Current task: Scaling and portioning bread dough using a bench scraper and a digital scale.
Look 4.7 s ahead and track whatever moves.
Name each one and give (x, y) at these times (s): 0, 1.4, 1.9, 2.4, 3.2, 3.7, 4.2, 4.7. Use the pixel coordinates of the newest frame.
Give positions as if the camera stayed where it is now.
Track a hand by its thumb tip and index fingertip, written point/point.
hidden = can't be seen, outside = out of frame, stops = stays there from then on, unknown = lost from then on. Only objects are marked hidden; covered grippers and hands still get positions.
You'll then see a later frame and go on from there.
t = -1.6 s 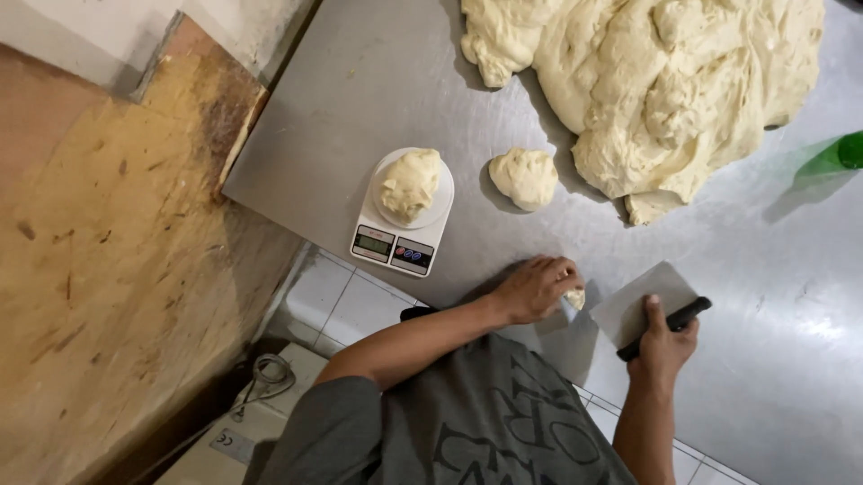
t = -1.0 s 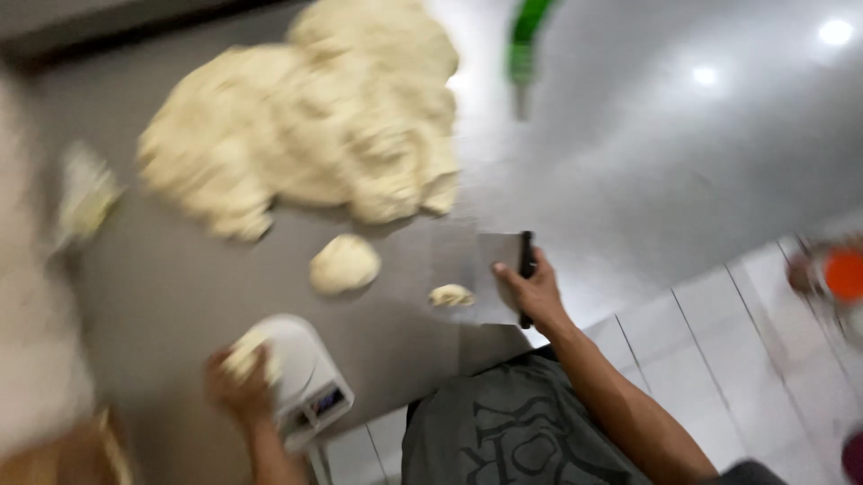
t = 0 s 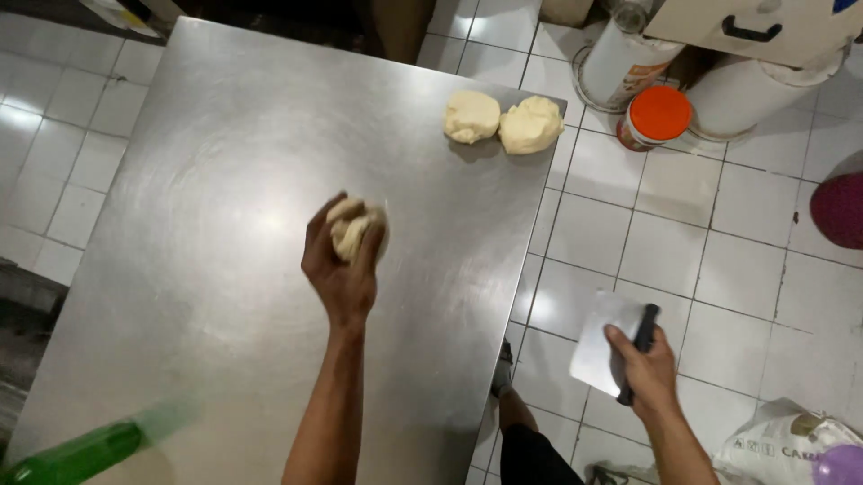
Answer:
metal bench scraper with black handle: (614, 346) hidden (447, 321) outside outside outside outside outside
lumpy dough portion: (352, 230) (398, 80) hidden hidden hidden hidden hidden hidden
left hand: (376, 222)/(354, 204) (479, 203)/(455, 173) outside outside outside outside outside outside

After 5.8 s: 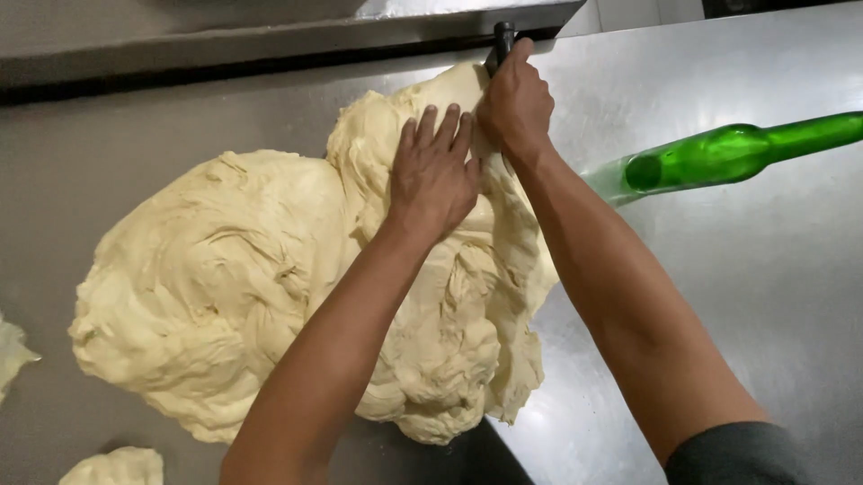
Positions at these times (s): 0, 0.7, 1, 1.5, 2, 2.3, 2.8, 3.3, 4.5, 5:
metal bench scraper with black handle: (499, 57) (585, 117) (506, 156) (509, 111) (527, 190) (518, 172) (602, 196) (524, 230) (580, 280) (589, 413)
long dough strip: hidden (544, 176) (567, 146) (567, 146) (567, 146) (567, 146) (577, 201) (558, 164) (575, 200) outside
left hand: (475, 159)/(465, 110) (461, 200)/(435, 153) (497, 211)/(479, 157) (472, 222)/(449, 169) (523, 254)/(506, 199) (515, 267)/(501, 210) (513, 313)/(493, 243) (518, 319)/(493, 251) (585, 196)/(551, 157) outside
right hand: (488, 89)/(522, 58) (578, 125)/(618, 100) (497, 161)/(531, 133) (499, 128)/(526, 89) (531, 202)/(559, 175) (511, 192)/(535, 175) (598, 198)/(629, 170) (538, 237)/(550, 220) (594, 270)/(574, 270) (589, 408)/(583, 388)

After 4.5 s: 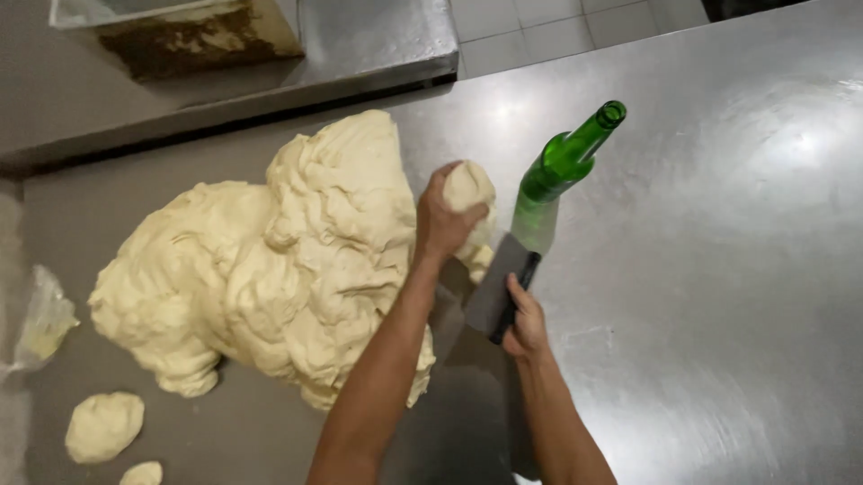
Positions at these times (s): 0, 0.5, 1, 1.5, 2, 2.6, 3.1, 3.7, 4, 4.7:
metal bench scraper with black handle: (502, 287) (498, 415) (412, 445) (382, 427) (386, 447) (397, 458) (400, 480) outside outside (215, 442)
long dough strip: (471, 213) (378, 480) (392, 462) (408, 461) outside stops
peaked dough portion: hidden hidden hidden hidden outside outside outside (167, 462) (203, 456) (193, 446)
left hand: (485, 209)/(458, 169) outside/(313, 474) outside/(366, 440) outside/(362, 448) outside outside/(346, 478) outside/(362, 474) (152, 469)/(120, 466) (180, 466)/(164, 458) outside
right hand: (516, 279)/(498, 277) (493, 411)/(500, 391) (408, 450)/(431, 427) (384, 443)/(401, 431) (374, 449)/(399, 426) (388, 456)/(395, 437) outside/(408, 454) outside outside/(238, 467) (195, 458)/(222, 434)

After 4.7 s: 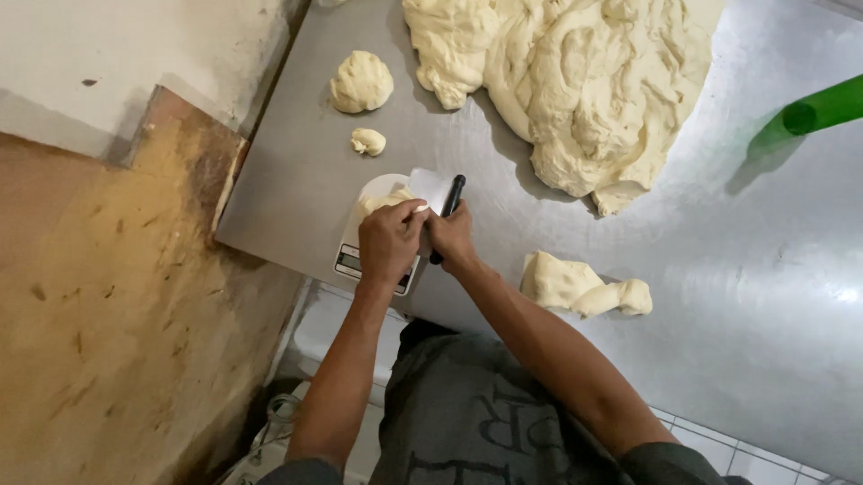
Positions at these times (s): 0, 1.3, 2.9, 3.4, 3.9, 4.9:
metal bench scraper with black handle: (437, 205) (567, 307) outside outside outside (585, 317)
long dough strip: (583, 288) (583, 288) hidden hidden hidden (615, 325)
peaked dough portion: (387, 202) (387, 202) (672, 313) outside outside hidden
left hand: (425, 211)/(421, 205) (535, 292)/(536, 276) (709, 336)/(706, 317) outside outside (554, 350)/(567, 296)
right hand: (423, 206)/(438, 204) (556, 304)/(582, 300) outside outside outside (582, 331)/(602, 314)

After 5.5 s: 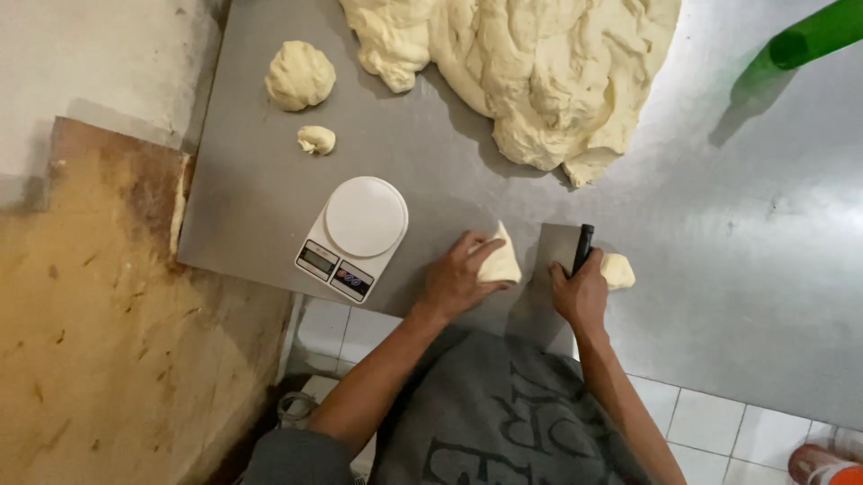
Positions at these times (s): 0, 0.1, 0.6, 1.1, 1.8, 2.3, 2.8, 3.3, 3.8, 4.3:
metal bench scraper with black handle: (565, 263) (558, 263) (607, 286) (566, 290) (547, 260) (438, 243) (370, 214) (575, 204) (520, 265) (503, 260)
long dough strip: (610, 271) (610, 271) (610, 271) (530, 291) (515, 242) (542, 245) stops
squarish dough portion: (498, 259) (445, 248) (339, 218) (331, 220) stops
left hand: (500, 290)/(500, 243) (456, 281)/(454, 228) (403, 253)/(379, 196) (514, 297)/(534, 262) (492, 260)/(489, 233) (341, 213)/(328, 199) (355, 234)/(363, 227) (491, 262)/(495, 250) (479, 257)/(483, 235) (469, 255)/(471, 241)
right hand: (554, 264)/(582, 258) (549, 263)/(578, 257) (607, 273)/(613, 267) (576, 274)/(570, 275) (544, 251)/(557, 239) (433, 239)/(458, 233) (364, 221)/(388, 204) (559, 199)/(576, 183) (509, 260)/(528, 247) (497, 260)/(522, 246)

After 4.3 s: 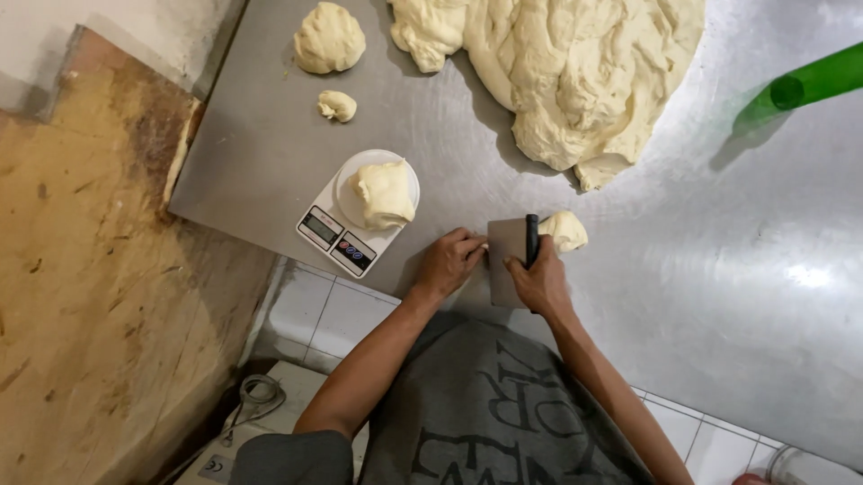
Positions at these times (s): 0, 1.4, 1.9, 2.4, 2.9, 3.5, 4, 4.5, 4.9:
metal bench scraper with black handle: (514, 260) (517, 270) (527, 271) (520, 303) (626, 397) outside outside (687, 418) (599, 267)
long dough strip: (560, 233) (560, 233) (560, 233) (560, 233) (560, 233) (560, 233) (560, 233) (560, 233) (513, 269)
squarish dough portion: (383, 194) (383, 194) (383, 194) (345, 213) (620, 383) outside outside hidden hidden
left hand: (483, 251)/(486, 238) (477, 257)/(487, 238) (442, 246)/(426, 197) (359, 207)/(326, 189) unknown
right hand: (509, 259)/(533, 249) (510, 263)/(529, 253) (520, 264)/(538, 258) (521, 295)/(539, 285) (639, 399)/(638, 394) outside outside (690, 420)/(695, 407) (602, 273)/(622, 258)

